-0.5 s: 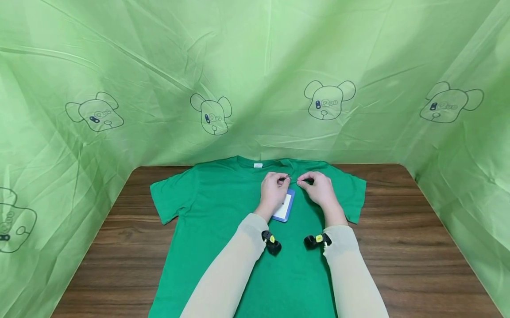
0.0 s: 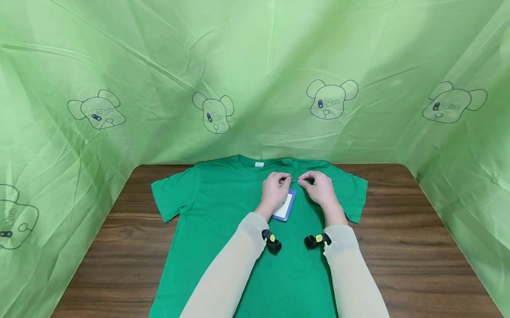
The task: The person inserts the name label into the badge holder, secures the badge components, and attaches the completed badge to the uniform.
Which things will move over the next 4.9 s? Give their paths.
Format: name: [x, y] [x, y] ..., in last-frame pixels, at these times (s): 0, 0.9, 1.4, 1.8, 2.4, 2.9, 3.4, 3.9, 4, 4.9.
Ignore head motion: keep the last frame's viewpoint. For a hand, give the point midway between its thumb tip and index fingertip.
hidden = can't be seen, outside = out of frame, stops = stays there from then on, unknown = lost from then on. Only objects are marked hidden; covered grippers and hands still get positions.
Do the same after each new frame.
blue badge holder with name label and pin: [284, 204] [283, 204] [282, 204] [282, 204] [283, 205] [285, 206] [296, 208] stops

